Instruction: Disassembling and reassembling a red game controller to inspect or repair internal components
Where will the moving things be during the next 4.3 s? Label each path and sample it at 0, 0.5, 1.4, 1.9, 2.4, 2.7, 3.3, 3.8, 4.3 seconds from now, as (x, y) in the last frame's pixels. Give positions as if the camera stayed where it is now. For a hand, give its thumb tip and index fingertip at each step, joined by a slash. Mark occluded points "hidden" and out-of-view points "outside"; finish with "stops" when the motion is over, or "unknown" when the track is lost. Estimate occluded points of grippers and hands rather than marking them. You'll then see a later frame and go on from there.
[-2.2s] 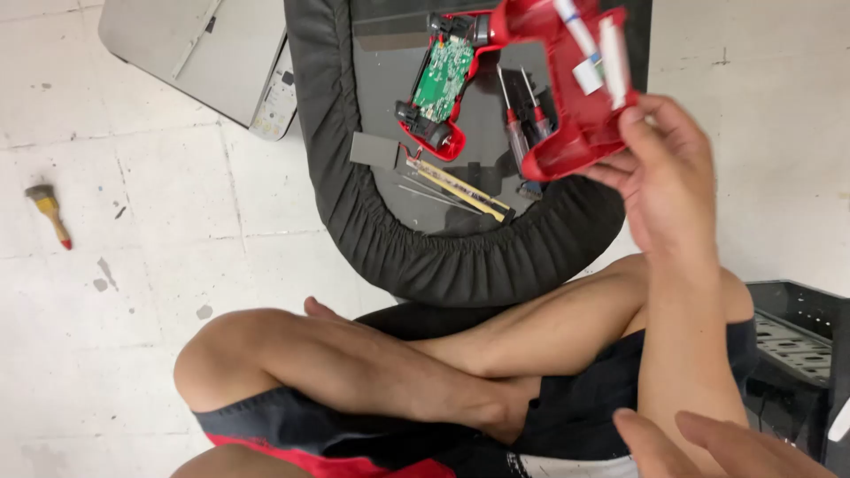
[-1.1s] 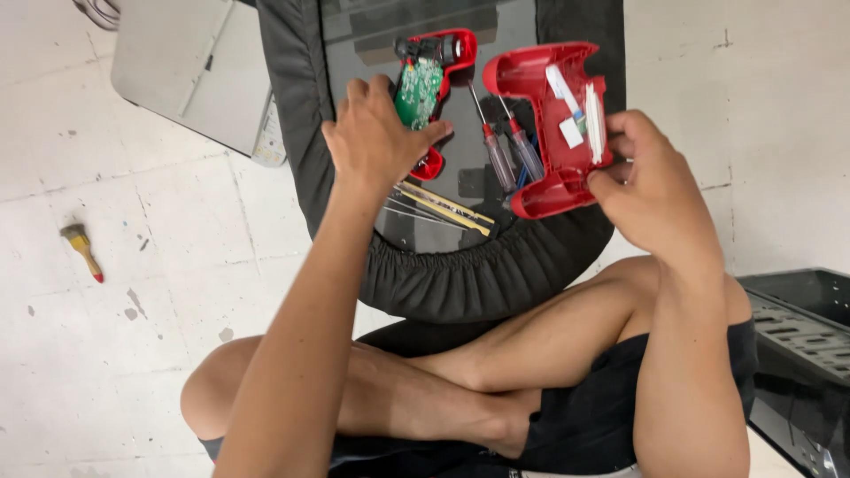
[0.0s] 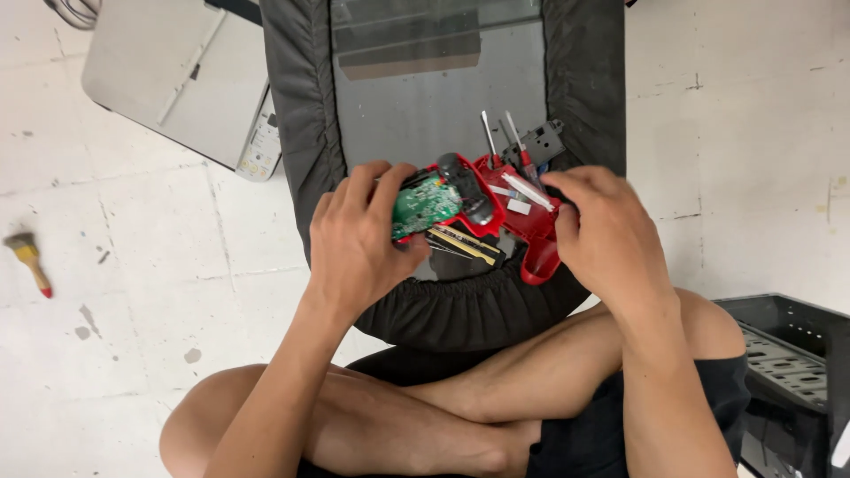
red controller back shell: (527, 212) (499, 244) stops
red controller half with green circuit board: (422, 207) (442, 214) (442, 204) (446, 201) (446, 192) (447, 193) (450, 189) (443, 188) (442, 189)
left hand: (409, 238)/(409, 172) (421, 241)/(432, 175) (417, 209)/(392, 192) (418, 206)/(393, 176) (399, 208)/(396, 166) (397, 196)/(399, 170) (393, 200)/(403, 155) (395, 233)/(393, 153) (392, 232)/(393, 154)
right hand: (564, 205)/(542, 182) (497, 215)/(490, 180) (486, 207)/(501, 167) (484, 200)/(508, 173) (495, 188)/(521, 158) (496, 187)/(521, 157) (497, 179)/(520, 160) (494, 185)/(513, 157) (504, 185)/(519, 158)

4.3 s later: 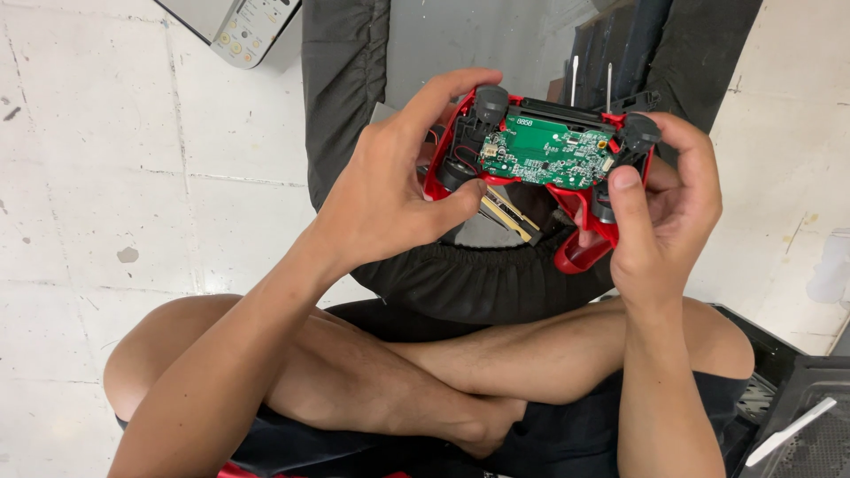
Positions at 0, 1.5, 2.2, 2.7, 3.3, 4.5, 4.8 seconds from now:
red controller back shell: (574, 239) (574, 239) (574, 239) (574, 239) hidden (573, 181) (580, 170)
red controller half with green circuit board: (547, 150) (563, 197) (571, 198) (568, 196) (570, 138) (417, 120) (402, 105)
left hand: (467, 191)/(500, 85) (500, 212)/(529, 112) (519, 217)/(537, 114) (514, 214)/(529, 126) (358, 36)/(480, 81) (382, 74)/(457, 67) (364, 60)/(437, 54)
right hand: (622, 165)/(639, 133) (686, 228)/(679, 173) (695, 223)/(688, 172) (684, 219)/(676, 169) (664, 179)/(653, 137) (610, 173)/(603, 159) (623, 168)/(619, 157)

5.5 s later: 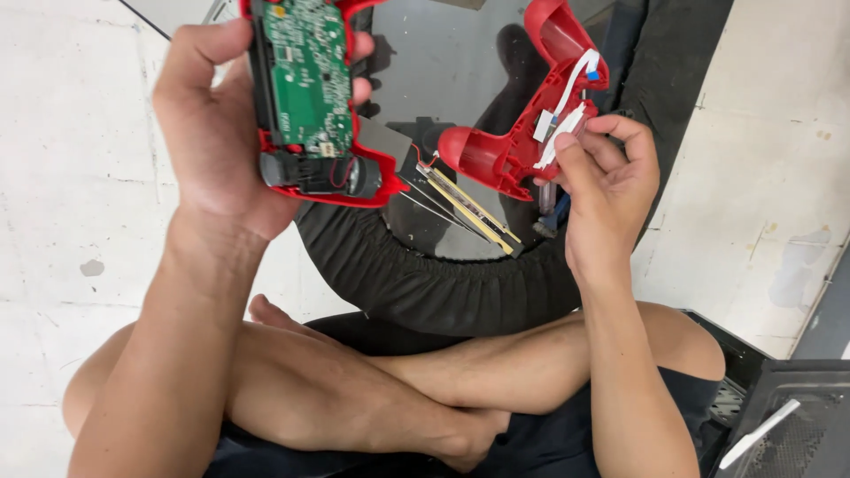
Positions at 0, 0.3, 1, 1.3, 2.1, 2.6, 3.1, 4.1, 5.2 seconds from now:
red controller back shell: (545, 113) (536, 100) (524, 55) stops
red controller half with green circuit board: (308, 73) (355, 100) (320, 79) (317, 82) (338, 93) (339, 94) (328, 92) (325, 116) (418, 185)
screwdriver with clear and red handle: (546, 197) (546, 197) (546, 197) (546, 197) (538, 195) (499, 217) stops
black plastic battery tray: (607, 130) (607, 130) (607, 130) (607, 130) (607, 130) (607, 130) (596, 144) (404, 184) (348, 209)
left hand: (247, 29)/(336, 15) (300, 52)/(386, 36) (259, 27)/(345, 13) (250, 26)/(347, 2) (282, 51)/(365, 13) (281, 47)/(363, 17) (268, 46)/(348, 21) (271, 67)/(322, 42) (387, 143)/(434, 102)
right hand: (564, 137)/(592, 133) (558, 131)/(588, 122) (585, 126)/(610, 91) (671, 124)/(668, 105) (535, 226)/(546, 206) (593, 160)/(582, 143) (620, 145)/(622, 132) (493, 157)/(485, 151) (475, 215)/(503, 197)

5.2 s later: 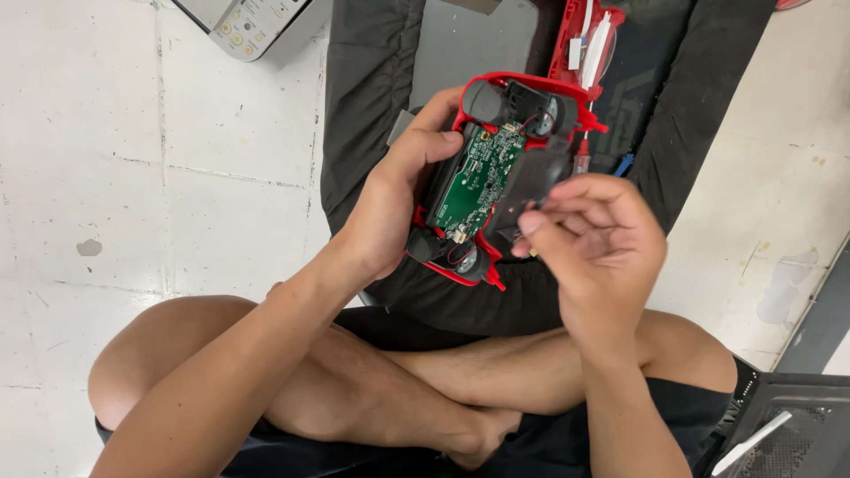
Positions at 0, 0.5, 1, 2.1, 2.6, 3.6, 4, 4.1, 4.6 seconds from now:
red controller half with green circuit board: (478, 182) (495, 193) (492, 197) (492, 203) (495, 206) (497, 205) (500, 206) (500, 209) (504, 220)
black plastic battery tray: (525, 197) (506, 196) (501, 201) (646, 205) (667, 205) (612, 207) (561, 225) (538, 227) (519, 227)
left hand: (455, 139)/(500, 102) (463, 156)/(509, 117) (463, 158)/(509, 119) (487, 192)/(521, 123) (480, 190)/(522, 119) (477, 188)/(525, 127) (482, 189)/(525, 134) (487, 193)/(527, 139) (504, 225)/(538, 152)
right hand: (525, 215)/(556, 199) (509, 218)/(531, 214) (505, 229)/(528, 219) (631, 218)/(657, 208) (703, 202)/(710, 180) (661, 196)/(675, 190) (609, 209)/(627, 204) (583, 211)/(597, 206) (559, 206)/(568, 204)

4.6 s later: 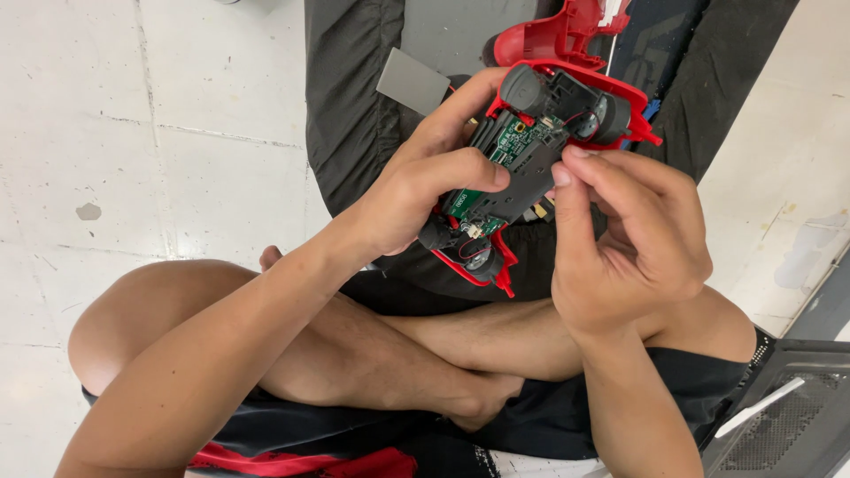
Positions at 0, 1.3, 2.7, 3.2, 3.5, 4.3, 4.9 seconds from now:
red controller half with green circuit board: (505, 173) (501, 160) (505, 150) (502, 138) (501, 134) (512, 159) (523, 162)
black plastic battery tray: (521, 179) (506, 156) (518, 159) (516, 148) (515, 138) (517, 159) (531, 164)
left hand: (504, 178)/(547, 90) (482, 180)/(536, 84) (480, 176)/(537, 62) (487, 167)/(533, 49) (491, 157)/(526, 46) (497, 174)/(534, 62) (510, 176)/(549, 84)
right hand: (570, 156)/(581, 153) (501, 180)/(532, 150) (483, 187)/(516, 164) (497, 175)/(512, 153) (491, 173)/(507, 147) (514, 187)/(536, 150) (523, 187)/(563, 140)

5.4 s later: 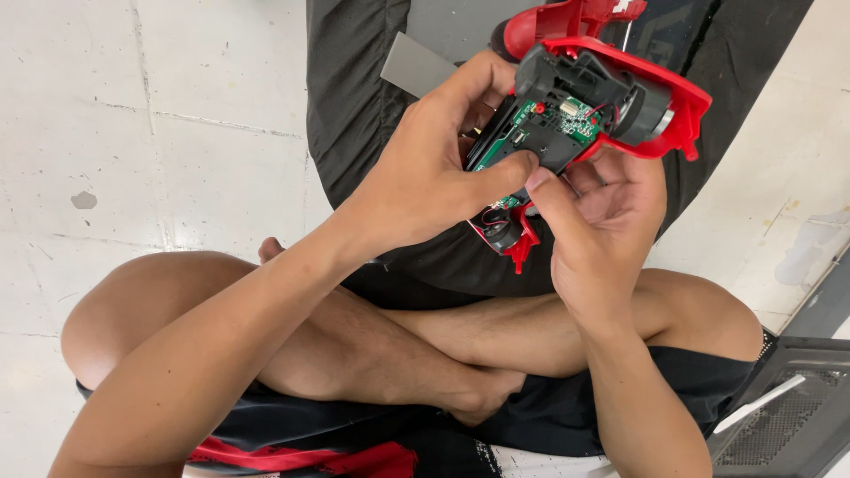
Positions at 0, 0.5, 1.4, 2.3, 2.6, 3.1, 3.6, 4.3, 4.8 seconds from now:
red controller half with green circuit board: (542, 149) (542, 140) (541, 150) (454, 55) (471, 71) (488, 106) (497, 118) (507, 117) (505, 125)
black plastic battery tray: (547, 149) (552, 143) (546, 146) (458, 55) (473, 71) (494, 104) (503, 115) (508, 114) (509, 121)
left hand: (524, 161)/(523, 119) (531, 149)/(526, 113) (524, 159)/(526, 87) (447, 56)/outside (461, 76)/(453, 0) (478, 112)/(480, 51) (489, 126)/(490, 71) (494, 133)/(493, 73) (490, 139)/(497, 81)
right hand: (537, 169)/(582, 123) (545, 158)/(588, 117) (561, 150)/(591, 115) (735, 81)/(719, 70) (672, 79)/(679, 61) (672, 79)/(666, 71) (741, 56)/(733, 59) (536, 120)/(529, 119) (529, 127)/(521, 131)

